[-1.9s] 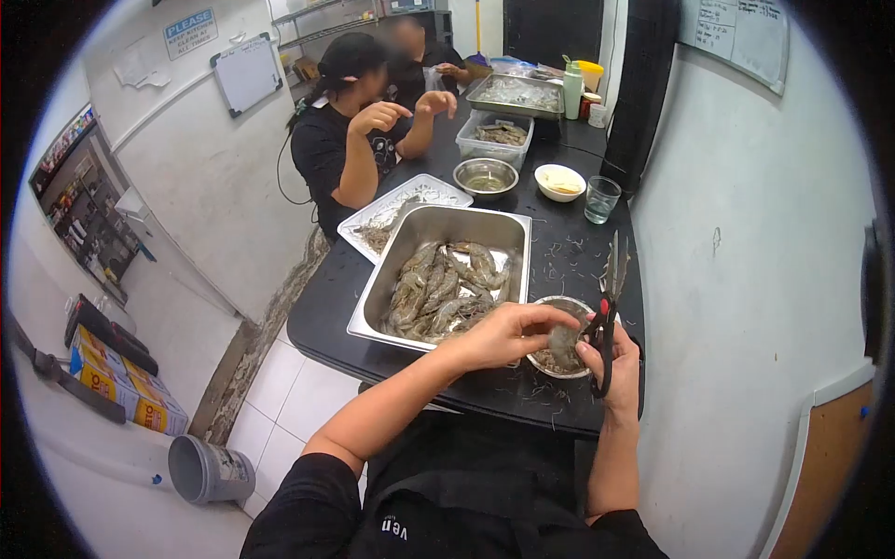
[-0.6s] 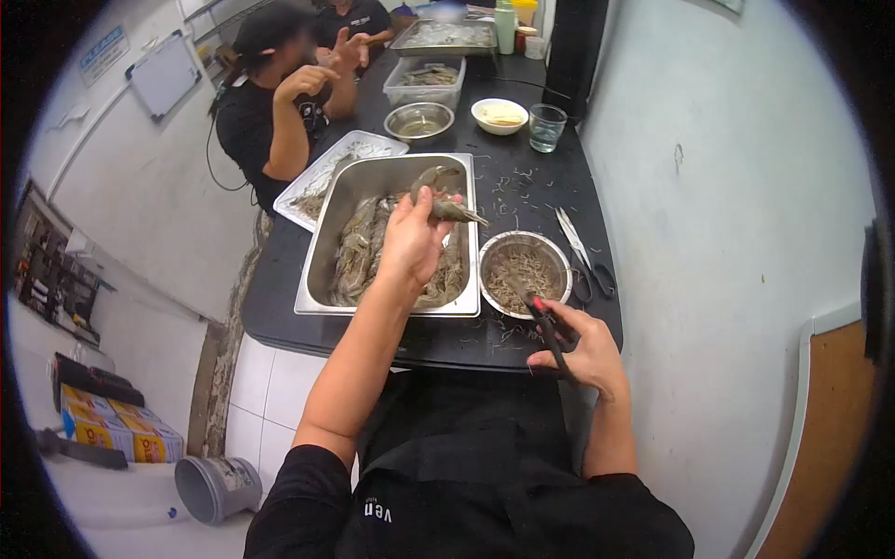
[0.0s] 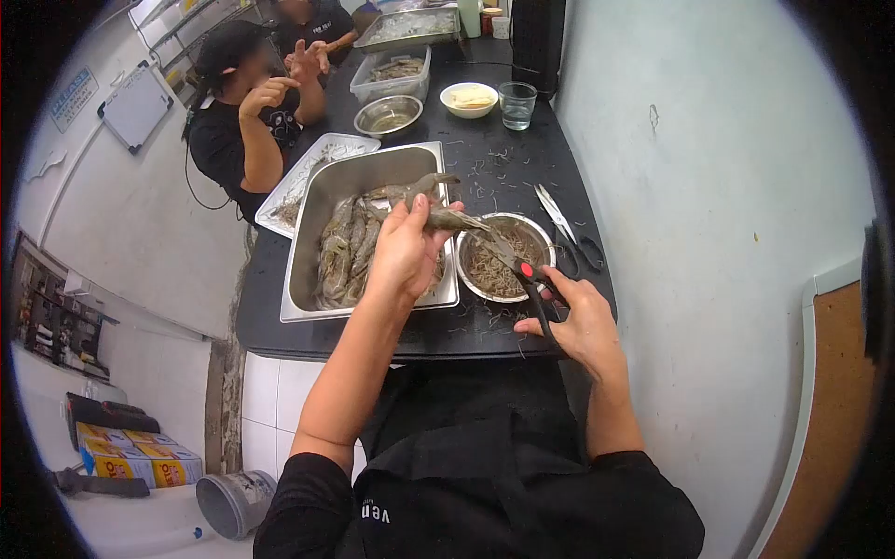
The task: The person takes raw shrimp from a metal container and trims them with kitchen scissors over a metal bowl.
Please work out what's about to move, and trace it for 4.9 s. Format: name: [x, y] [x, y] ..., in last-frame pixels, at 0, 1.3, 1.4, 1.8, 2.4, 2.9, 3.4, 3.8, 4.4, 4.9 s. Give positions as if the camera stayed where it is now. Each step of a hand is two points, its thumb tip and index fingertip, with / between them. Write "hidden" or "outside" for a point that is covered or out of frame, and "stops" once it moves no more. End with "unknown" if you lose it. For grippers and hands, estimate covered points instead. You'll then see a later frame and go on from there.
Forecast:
raw shrimp: [439, 215] [462, 223] [460, 219] [464, 223] [470, 228] [468, 229] [469, 226] [474, 226] stops
left hand: [418, 194]/[436, 190] [442, 195]/[466, 200] [441, 192]/[468, 195] [441, 193]/[464, 197] [449, 198]/[469, 201] [444, 197]/[466, 199] [446, 195]/[467, 199] [449, 196]/[468, 198] [459, 202]/[470, 201] [460, 198]/[473, 205]

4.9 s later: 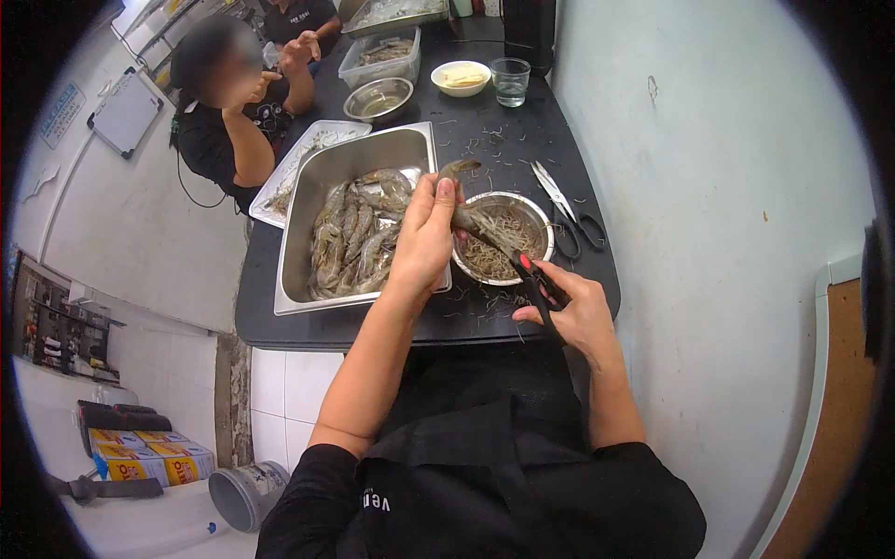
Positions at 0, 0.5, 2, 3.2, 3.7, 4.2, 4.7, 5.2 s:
raw shrimp: [464, 215] [465, 216] [470, 221] [482, 233] [484, 230] [484, 230] [424, 216] [427, 220]
left hand: [445, 179]/[460, 185] [455, 180]/[465, 187] [465, 195]/[485, 203] [458, 192]/[476, 193] [459, 193]/[477, 190] [459, 195]/[476, 192] [378, 185]/[391, 176] [388, 191]/[399, 181]

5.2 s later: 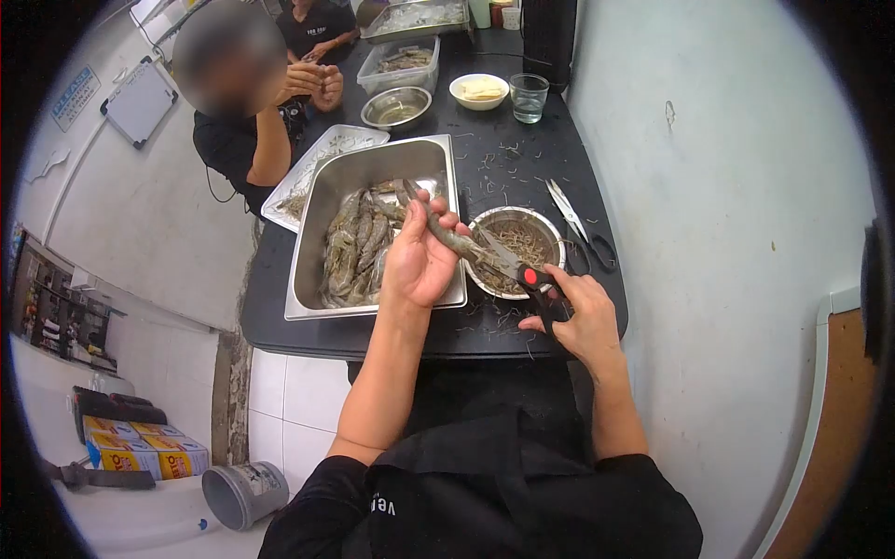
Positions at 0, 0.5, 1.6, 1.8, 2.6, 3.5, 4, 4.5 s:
black kitchen scissors with red pivot: [530, 278] [526, 279] [538, 281] [534, 278] [525, 287] [526, 281] [533, 279] [563, 265]
raw shrimp: [447, 235] [449, 237] [464, 228] [462, 232] [458, 242] [466, 248] [478, 243] [463, 245]
left hand: [410, 203]/[422, 194] [415, 202]/[428, 196] [420, 182]/[434, 177] [426, 186]/[439, 180] [400, 183]/[427, 192] [422, 185]/[450, 193] [433, 185]/[457, 191] [414, 186]/[434, 188]
right hand: [527, 326]/[550, 268] [522, 325]/[544, 269] [533, 329]/[556, 265] [532, 320]/[554, 262] [524, 335]/[542, 271] [529, 318]/[546, 268] [535, 310]/[550, 269] [543, 308]/[572, 254]

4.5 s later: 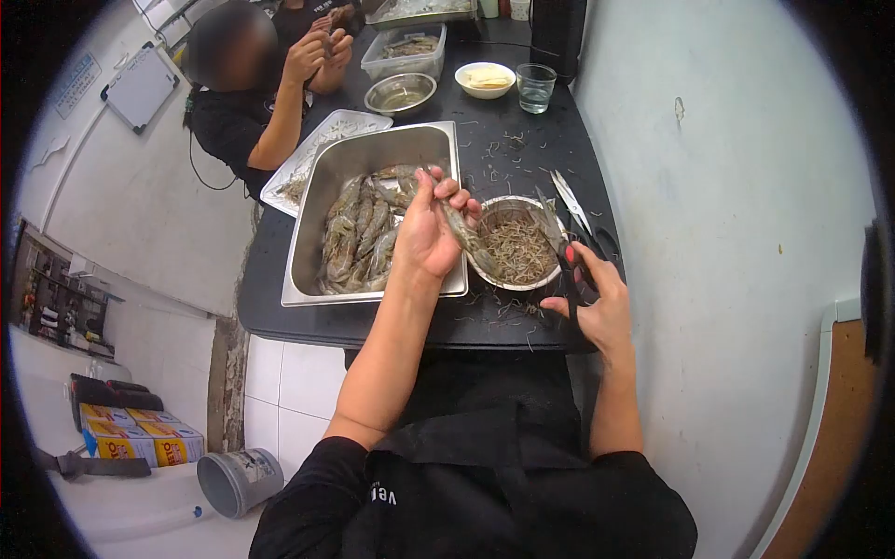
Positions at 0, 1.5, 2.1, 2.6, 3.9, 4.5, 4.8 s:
black kitchen scissors with red pivot: [568, 257] [531, 260] [587, 245] stops
raw shrimp: [466, 233] [465, 238] [347, 134] hidden hidden hidden hidden
raw shrimp: hidden hidden [410, 182] [410, 182] [429, 181] [397, 171] [370, 199]
left hand: [416, 172]/[437, 174] [427, 179]/[447, 185] [308, 119]/[313, 117] [329, 128]/[331, 119] [423, 190]/[404, 175] [399, 149]/[397, 153] [350, 165]/[368, 169]
right hand: [546, 300]/[577, 246] [544, 287]/[547, 255] [561, 275]/[594, 244] stops

